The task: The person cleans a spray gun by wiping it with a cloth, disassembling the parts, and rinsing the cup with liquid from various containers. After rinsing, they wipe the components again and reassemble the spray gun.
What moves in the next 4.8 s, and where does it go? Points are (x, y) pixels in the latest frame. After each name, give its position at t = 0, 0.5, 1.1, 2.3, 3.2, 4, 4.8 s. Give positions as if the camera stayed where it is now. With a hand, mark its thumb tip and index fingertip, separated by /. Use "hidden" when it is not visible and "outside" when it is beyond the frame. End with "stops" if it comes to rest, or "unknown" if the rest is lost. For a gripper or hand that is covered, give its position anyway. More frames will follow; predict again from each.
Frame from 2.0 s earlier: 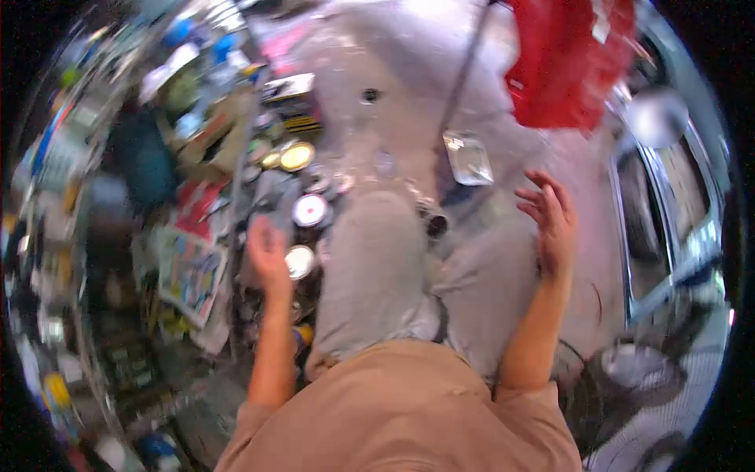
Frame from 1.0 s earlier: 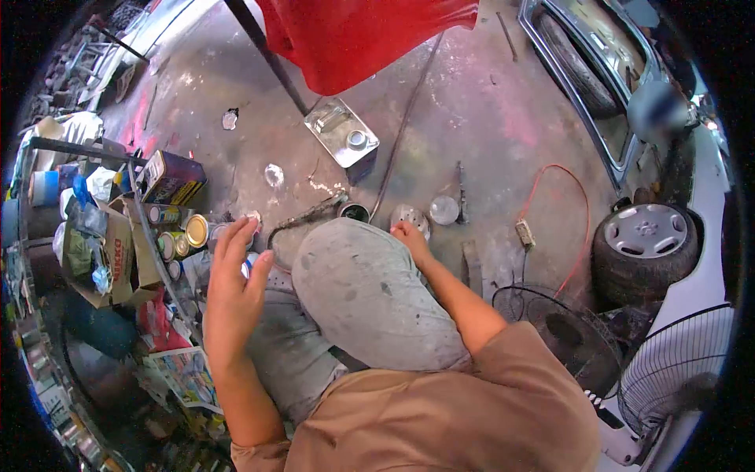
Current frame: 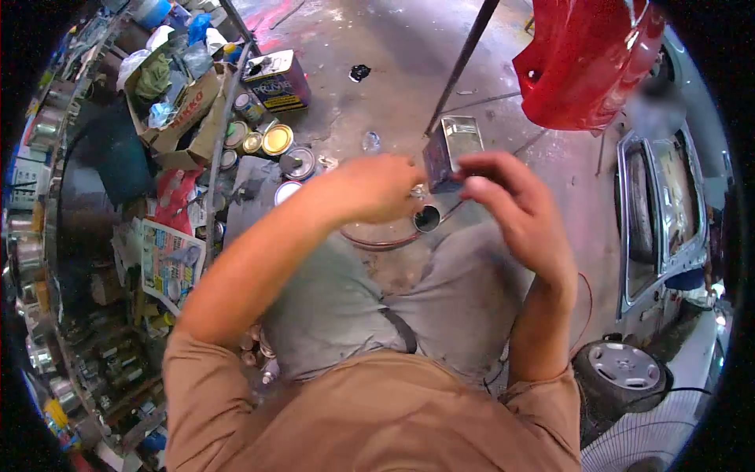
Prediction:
metal spray gun with dark cup: (425, 215) (417, 174) (406, 130) (421, 132) (423, 127) (414, 130) (413, 133)
red air hose: (375, 245) (375, 245) (400, 274) (412, 252) (402, 250) (405, 254) (406, 270)
left hand: (420, 200)/(421, 178) (408, 192)/(400, 184) (395, 144)/(383, 137) (307, 61)/(293, 57) (297, 55)/(286, 49) (337, 109)/(337, 105) (380, 152)/(356, 135)
right hand: (474, 183)/(464, 168) (441, 177)/(443, 166) (459, 155)/(449, 148) (403, 164)/(415, 158) (401, 156)/(418, 148) (394, 161)/(401, 171) (382, 171)/(386, 173)

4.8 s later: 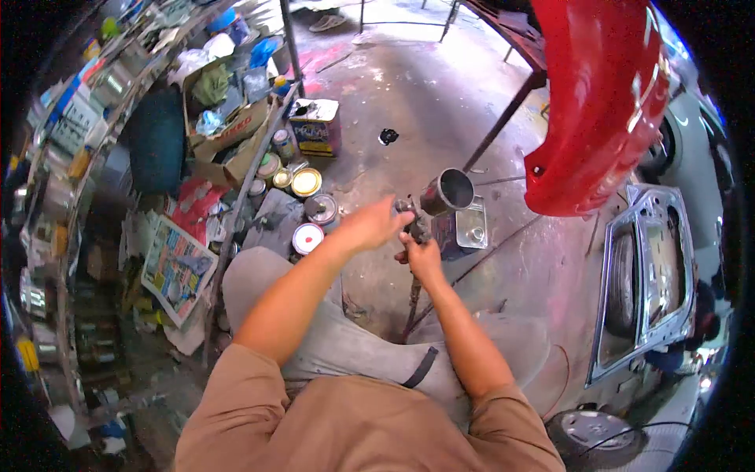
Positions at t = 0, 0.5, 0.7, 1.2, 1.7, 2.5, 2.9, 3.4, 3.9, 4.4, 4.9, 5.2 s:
metal spray gun with dark cup: (433, 205) (417, 217) (412, 202) (360, 156) (347, 156) (398, 204) (396, 222) (425, 252) (442, 269) stops
red air hose: (413, 316) (395, 324) (391, 319) (411, 318) (405, 326) (401, 320) stops
blue and silver rectangular solvent can: (464, 228) (464, 228) (464, 228) (464, 228) (464, 228) (459, 224) (455, 227) (489, 245) (520, 276) (526, 277) stops
left hand: (407, 217)/(388, 199) (418, 239)/(404, 224) (409, 218)/(397, 207) (362, 167)/(366, 174) (344, 162)/(348, 171) (386, 221)/(376, 201) (385, 230)/(378, 228) (416, 256)/(410, 263) (430, 270)/(418, 270) (436, 275)/(419, 263) stops
right hand: (403, 233)/(404, 235) (391, 256)/(399, 231) (389, 239)/(408, 218) (378, 234)/(375, 233) (375, 249)/(374, 253) (453, 226)/(481, 208) (452, 229)/(470, 200) (479, 260)/(466, 234) (473, 267)/(471, 253) stops

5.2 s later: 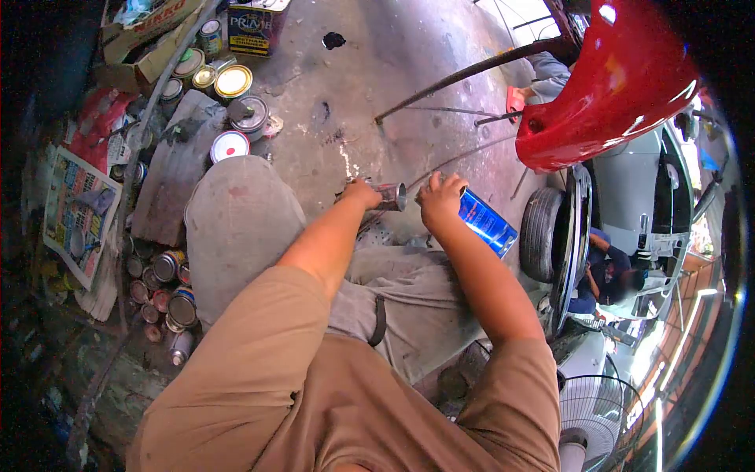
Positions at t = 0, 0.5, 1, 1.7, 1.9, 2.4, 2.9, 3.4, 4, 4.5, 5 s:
metal spray gun with dark cup: (385, 197) (387, 197) (390, 198) (389, 193) (375, 179) (347, 155) (337, 164) (340, 183) (335, 179) (347, 195) (343, 218)
blue and silver rectangular solvent can: (477, 219) (476, 219) (476, 219) (468, 215) (441, 194) (395, 158) (395, 163) (390, 170) stops
left hand: (375, 197)/(356, 181) (376, 198)/(357, 182) (378, 200)/(359, 184) (376, 196)/(358, 183) (362, 186)/(344, 172) (332, 178)/(318, 157) (319, 183)/(304, 157) (323, 197)/(317, 168) (319, 195)/(315, 186) (333, 207)/(332, 188) (325, 224)/(326, 201)
right hand: (429, 199)/(429, 186) (428, 200)/(427, 186) (427, 199)/(427, 185) (429, 200)/(420, 182) (428, 198)/(420, 170) (413, 175)/(432, 136) (420, 175)/(430, 142) (431, 177)/(424, 171) (429, 164)/(422, 159) (431, 165)/(422, 159) (433, 164)/(421, 147)

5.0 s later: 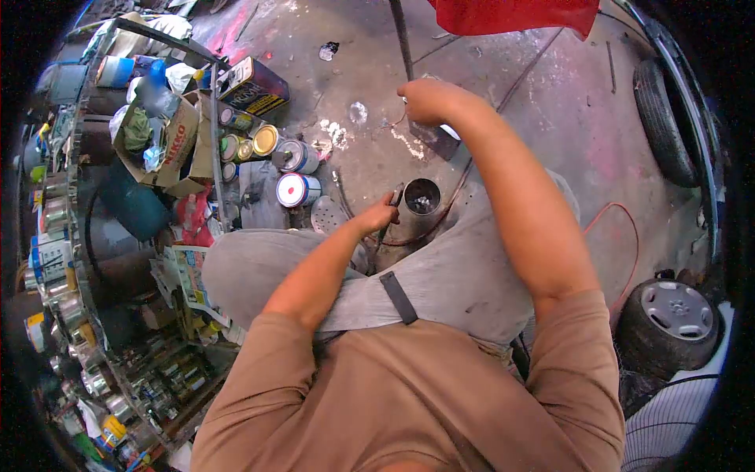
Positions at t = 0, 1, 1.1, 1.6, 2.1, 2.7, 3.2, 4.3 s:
metal spray gun with dark cup: (414, 198) (412, 182) (404, 177) (397, 157) (361, 97) (350, 72) (370, 100) (328, 107)
left hand: (395, 212)/(392, 190) (390, 199)/(385, 182) (389, 197)/(385, 180) (387, 178)/(375, 156) (370, 127)/(358, 119) (209, 188)/(217, 162) (230, 296)/(224, 296) (137, 131)/(173, 84)
right hand: (417, 107)/(404, 97) (414, 106)/(402, 96) (417, 107)/(403, 97) (419, 104)/(407, 96) (406, 147)/(405, 126) (384, 126)/(388, 120) (404, 157)/(397, 150) (380, 155)/(363, 138)

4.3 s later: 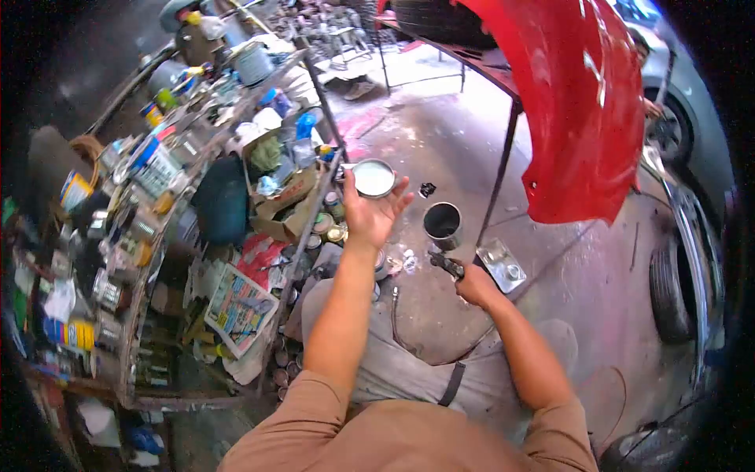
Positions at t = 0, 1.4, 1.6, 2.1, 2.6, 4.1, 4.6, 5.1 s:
metal spray gun with dark cup: (442, 237) (443, 249) (443, 261) (452, 219) (430, 210) (249, 254) (245, 259) hidden
round metal cup lid: (373, 178) (431, 229) (435, 243) (470, 200) (449, 186) (246, 242) hidden hidden
left hand: (343, 171)/(384, 165) (439, 255)/(441, 217) (438, 271)/(447, 234) (466, 250)/(426, 220) (433, 231)/(421, 229) (246, 263)/(253, 265) (244, 262)/(249, 272) (264, 236)/(264, 228)
right hand: (462, 281)/(454, 267) (463, 287)/(447, 274) (468, 299)/(453, 283) (450, 267)/(451, 266) (428, 253)/(432, 245) (440, 277)/(441, 261) (434, 271)/(437, 254) (463, 259)/(465, 240)

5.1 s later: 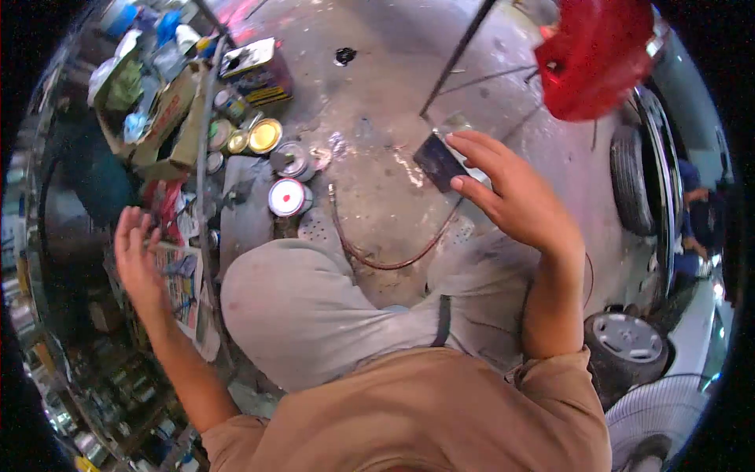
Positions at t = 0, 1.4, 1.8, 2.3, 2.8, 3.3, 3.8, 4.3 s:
metal spray gun with gray cup: hidden hidden hidden (457, 188) (393, 218) (393, 216) (393, 202) (382, 191)
round gray cup lid: hidden hidden hidden (451, 157) (423, 164) (397, 171) (402, 159) (374, 160)
left hand: (130, 230)/(129, 209) (425, 240)/(418, 194) (441, 275)/(443, 230) (429, 204)/(433, 143) (379, 224)/(408, 181) (404, 217)/(421, 169) (422, 172)/(407, 139) (361, 118)/(392, 126)
right hand: (462, 182)/(457, 145) (511, 221)/(513, 217) (513, 237)/(514, 229) (466, 207)/(464, 192) (410, 237)/(412, 221) (408, 250)/(395, 224) (384, 240)/(379, 209) (384, 231)/(380, 206)

